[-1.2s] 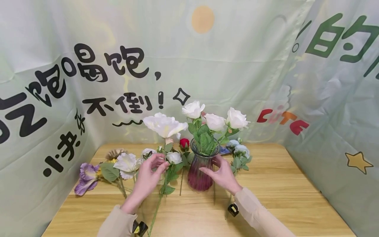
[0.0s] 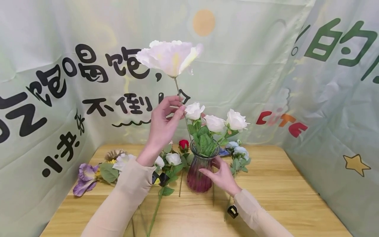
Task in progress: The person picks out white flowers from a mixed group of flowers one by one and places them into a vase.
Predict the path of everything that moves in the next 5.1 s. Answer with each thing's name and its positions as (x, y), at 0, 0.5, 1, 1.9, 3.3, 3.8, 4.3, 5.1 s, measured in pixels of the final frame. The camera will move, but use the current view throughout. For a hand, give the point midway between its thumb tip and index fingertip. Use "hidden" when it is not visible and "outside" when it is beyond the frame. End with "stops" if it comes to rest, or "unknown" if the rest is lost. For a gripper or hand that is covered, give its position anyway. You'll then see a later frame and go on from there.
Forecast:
white iris-like flower: (175, 78) (187, 99) (193, 123) (194, 123) (192, 133) stops
left hand: (187, 104) (195, 119) (198, 133) (197, 133) (189, 146) (174, 159) (166, 182) (167, 200)
right hand: (206, 163) (206, 163) (206, 162) (206, 162) (209, 164) (213, 169) (212, 168) (207, 168)

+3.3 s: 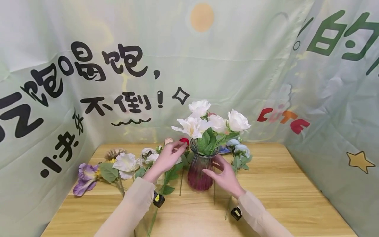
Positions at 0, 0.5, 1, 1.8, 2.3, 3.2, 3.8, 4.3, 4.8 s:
left hand: (189, 145) (174, 158) (166, 181) (167, 200) (166, 206) (163, 203) (169, 198) (172, 198) (171, 195)

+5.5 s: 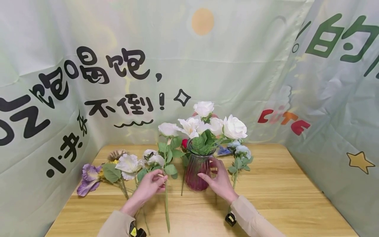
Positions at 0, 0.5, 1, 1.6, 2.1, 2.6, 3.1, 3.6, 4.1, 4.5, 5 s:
white rose with leafy stem: (166, 156) (158, 136) (157, 108) (177, 79) (203, 83) (215, 103) (223, 118) (221, 125) (224, 133) (232, 147) (222, 137)
left hand: (169, 178) (165, 160) (167, 133) (187, 111) (203, 114) (209, 129) (212, 138) (210, 144) (207, 150) (209, 151) (205, 145)

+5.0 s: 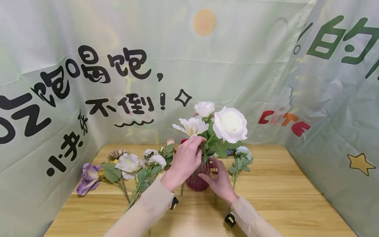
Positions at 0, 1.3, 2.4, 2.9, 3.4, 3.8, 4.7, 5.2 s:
white rose with leafy stem: (223, 137) (220, 151) stops
left hand: (206, 145) (184, 153) (146, 178) (143, 190) (144, 197) (141, 199) (136, 193) (141, 194)
right hand: (207, 166) (213, 169) (185, 185) (177, 190) (177, 192) (178, 194) (180, 196) (180, 197)

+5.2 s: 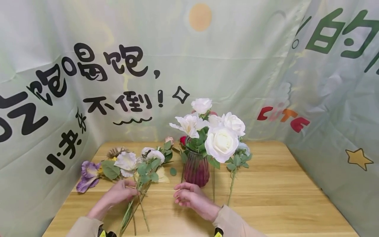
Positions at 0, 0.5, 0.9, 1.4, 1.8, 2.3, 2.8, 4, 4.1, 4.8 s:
white peony spray with two blooms and a bud: (148, 170) (150, 170) (151, 167) (149, 156) (154, 144) (155, 128) (160, 109) (179, 85) (180, 85) (191, 92)
left hand: (140, 191) (145, 198) (147, 195) (149, 183) (154, 175) (161, 160) (168, 140) (189, 117) (191, 116) (201, 121)
right hand: (178, 194) (180, 193) (183, 192) (192, 189) (207, 177) (209, 162) (203, 158) stops

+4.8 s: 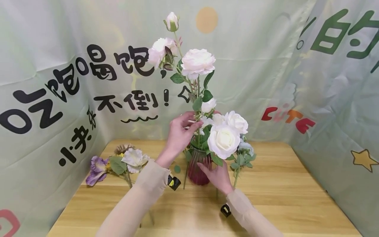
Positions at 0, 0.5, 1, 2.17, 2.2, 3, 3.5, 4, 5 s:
white peony spray with two blooms and a bud: (195, 91) (200, 97) (197, 107) (200, 113) (200, 111) (212, 117) (209, 116) stops
left hand: (205, 119) (208, 125) (206, 136) (204, 137) (204, 136) (208, 137) (199, 139) (183, 148) (145, 161)
right hand: (206, 156) (206, 156) (205, 157) (206, 157) (206, 157) (207, 156) (209, 158) (221, 164) (198, 180)

